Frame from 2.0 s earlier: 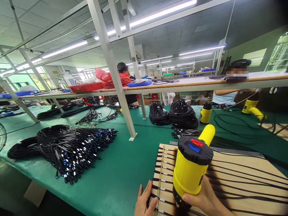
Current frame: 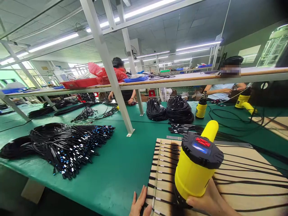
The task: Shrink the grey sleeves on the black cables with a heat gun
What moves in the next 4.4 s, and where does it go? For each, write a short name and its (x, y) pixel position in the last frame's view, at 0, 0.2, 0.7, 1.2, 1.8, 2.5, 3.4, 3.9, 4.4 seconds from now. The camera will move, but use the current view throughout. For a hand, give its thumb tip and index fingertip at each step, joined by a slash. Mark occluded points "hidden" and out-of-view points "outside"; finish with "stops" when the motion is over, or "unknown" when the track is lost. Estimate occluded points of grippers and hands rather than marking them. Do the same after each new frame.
yellow and black heat gun: (195, 166) (193, 166) (192, 166) (190, 166) (191, 167) (199, 171) (193, 170) (200, 172) (206, 182)
left hand: (148, 205)/(147, 186) (149, 206)/(147, 187) (149, 207)/(146, 187) (148, 207)/(146, 187) (149, 207)/(147, 188) (149, 207)/(146, 187) (149, 208)/(146, 187) (148, 209)/(146, 187) outside/(145, 195)
right hand: (186, 199)/(184, 187) (184, 200)/(182, 185) (183, 200)/(179, 185) (180, 198)/(177, 181) (182, 201)/(180, 189) (190, 206)/(186, 193) (184, 206)/(180, 190) (191, 209)/(184, 190) outside/(189, 196)

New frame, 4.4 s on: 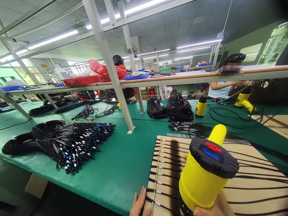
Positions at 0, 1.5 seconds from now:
yellow and black heat gun: (205, 175) (191, 163)
right hand: (194, 211)/(188, 188) (184, 188)/(181, 173)

